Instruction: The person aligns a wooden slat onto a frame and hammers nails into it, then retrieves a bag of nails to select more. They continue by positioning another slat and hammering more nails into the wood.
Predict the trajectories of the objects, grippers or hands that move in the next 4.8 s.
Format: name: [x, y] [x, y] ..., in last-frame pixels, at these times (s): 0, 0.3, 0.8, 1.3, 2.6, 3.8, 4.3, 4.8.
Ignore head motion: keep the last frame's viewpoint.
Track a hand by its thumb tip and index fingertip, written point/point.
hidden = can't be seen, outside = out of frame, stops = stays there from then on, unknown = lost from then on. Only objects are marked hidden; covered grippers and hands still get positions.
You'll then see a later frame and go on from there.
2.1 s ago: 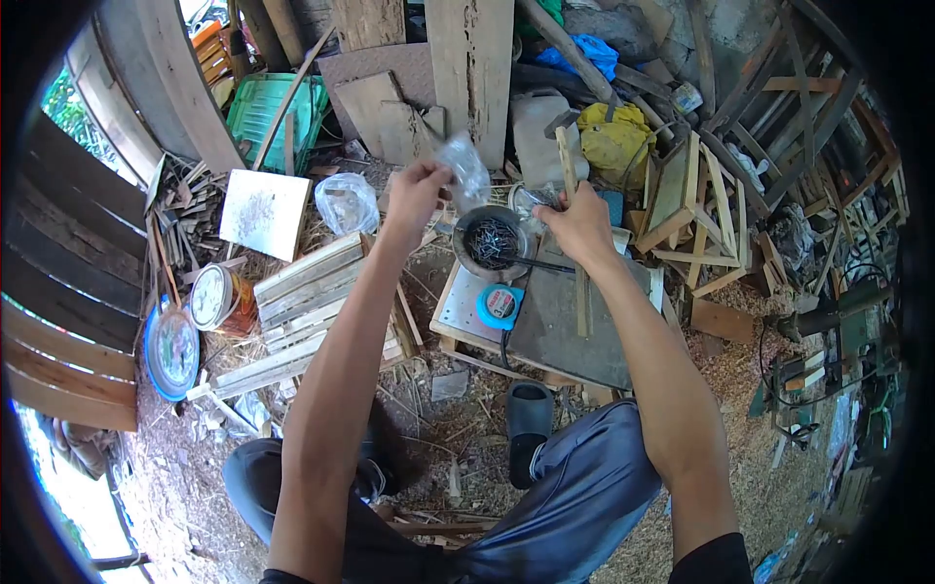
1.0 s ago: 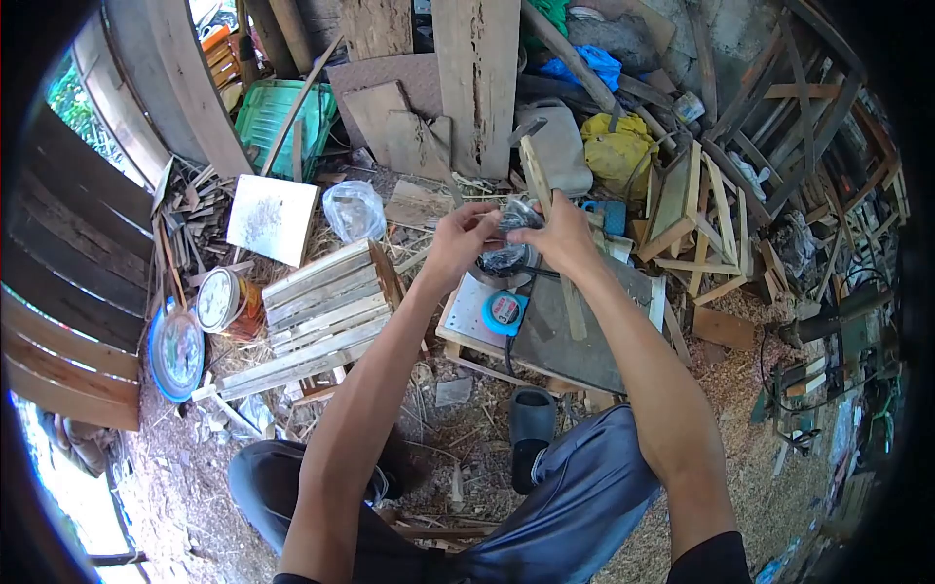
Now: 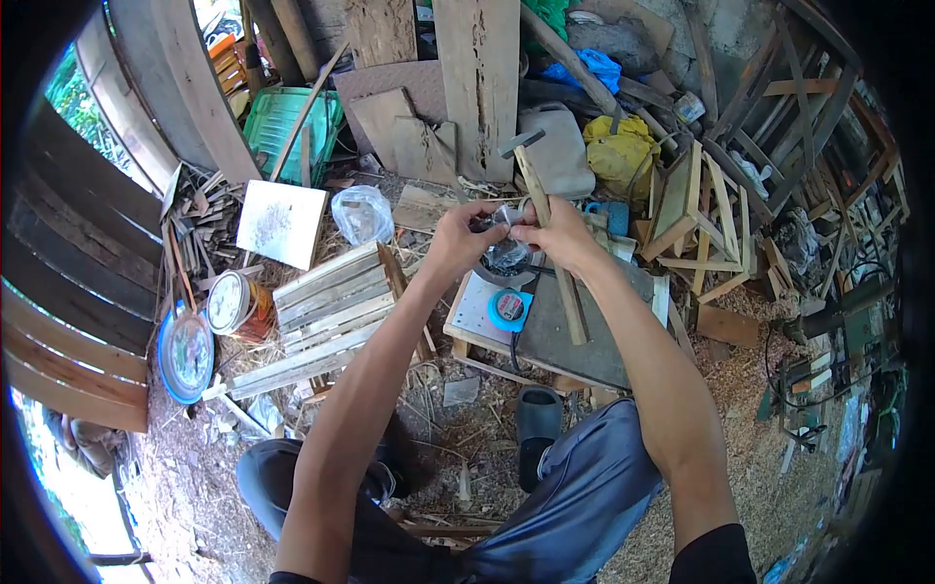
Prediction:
wooden-handled hammer: [551, 237] [532, 232] [476, 236] [527, 238] hidden hidden hidden hidden
small clear plastic bag of nails: [507, 239] [491, 234] [414, 243] [398, 246] [417, 274] [411, 237] stops
left hand: [500, 229]/[496, 216] [478, 235]/[468, 222] [412, 245]/[405, 233] [385, 235]/[396, 234] [420, 267]/[422, 261] [399, 222]/[405, 226] [394, 226]/[405, 228] [402, 233]/[398, 216]
right hand: [513, 234]/[528, 220] [494, 232]/[511, 215] [436, 237]/[451, 220] [521, 248]/[537, 234] [435, 278]/[446, 275] [425, 214]/[429, 215] [415, 229]/[424, 222] [415, 230]/[414, 218]

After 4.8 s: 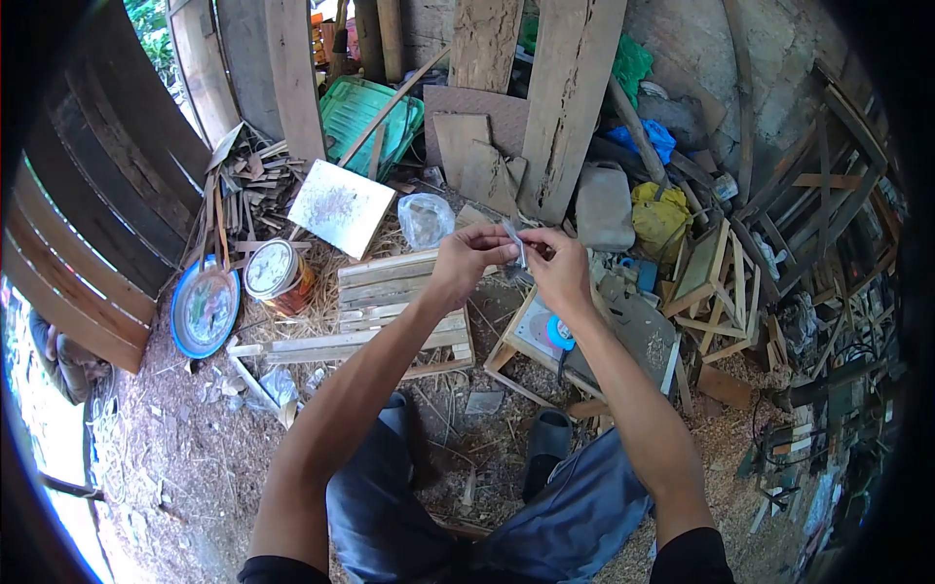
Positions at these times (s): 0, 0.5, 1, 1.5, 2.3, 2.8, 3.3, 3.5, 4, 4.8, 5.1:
small clear plastic bag of nails: [516, 254] [514, 255] [526, 266] [512, 271] [548, 258] [561, 264] [546, 259] [540, 257] [547, 261] [563, 265] [567, 264]
left hand: [513, 245]/[508, 230] [500, 241]/[500, 233] [517, 256]/[514, 247] [507, 253]/[504, 250] [539, 243]/[534, 233] [545, 254]/[545, 240] [532, 244]/[528, 240] [528, 234]/[525, 235] [541, 242]/[538, 243] [553, 258]/[548, 251] [572, 288]/[555, 249]
right hand: [525, 245]/[524, 236] [531, 244]/[533, 241] [530, 265]/[537, 252] [526, 262]/[535, 261] [556, 245]/[561, 234] [563, 243]/[562, 237] [569, 243]/[573, 239] [555, 249]/[558, 244] [546, 254]/[548, 253] [573, 258]/[578, 255] [585, 258]/[585, 256]

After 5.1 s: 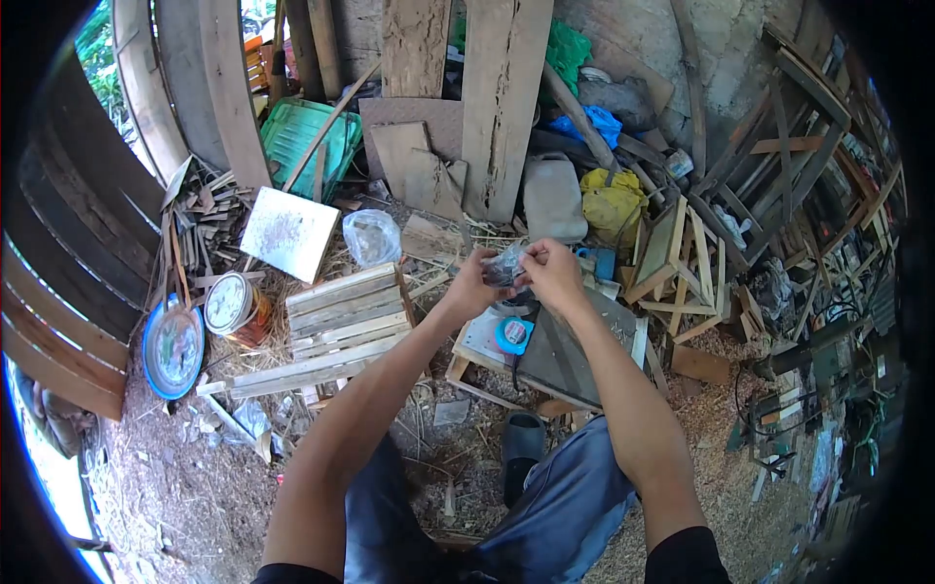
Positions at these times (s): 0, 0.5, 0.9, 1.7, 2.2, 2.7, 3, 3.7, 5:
wooden-handled hammer: [560, 343] [560, 343] [560, 343] [560, 343] [560, 343] [553, 334] [560, 296] [458, 331] [456, 352]
few small nails: hidden hidden hidden hidden [503, 253] [487, 249] [441, 259] [417, 270] [395, 303]
left hand: [514, 292]/[494, 253] [508, 286]/[496, 249] [511, 276]/[504, 246] [498, 275]/[496, 246] [523, 255]/[518, 246] [490, 242]/[489, 245] [445, 253]/[445, 245] [419, 262]/[425, 260] [395, 302]/[401, 298]
right hand: [524, 259]/[525, 256] [523, 274]/[522, 268] [530, 260]/[533, 255] [521, 260]/[526, 257] [527, 241]/[525, 252] [541, 299]/[551, 279] [548, 288]/[555, 267] [427, 272]/[431, 276] [429, 307]/[439, 294]

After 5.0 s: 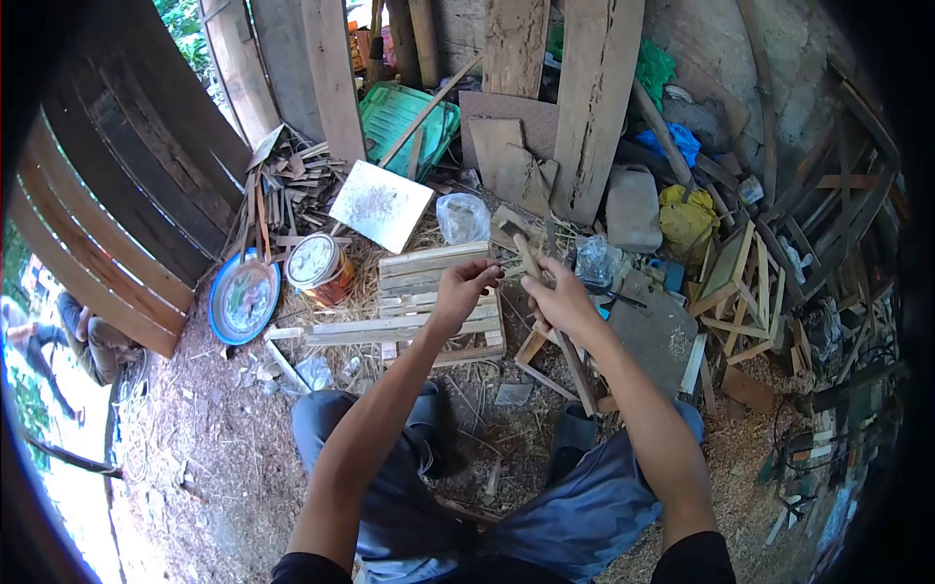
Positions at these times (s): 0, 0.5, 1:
few small nails: [494, 270] [472, 317] [472, 321]
left hand: [495, 269]/[499, 268] [480, 317]/[479, 312] [484, 320]/[482, 315]
right hand: [528, 275]/[536, 267] [538, 306]/[551, 295] [531, 310]/[541, 304]

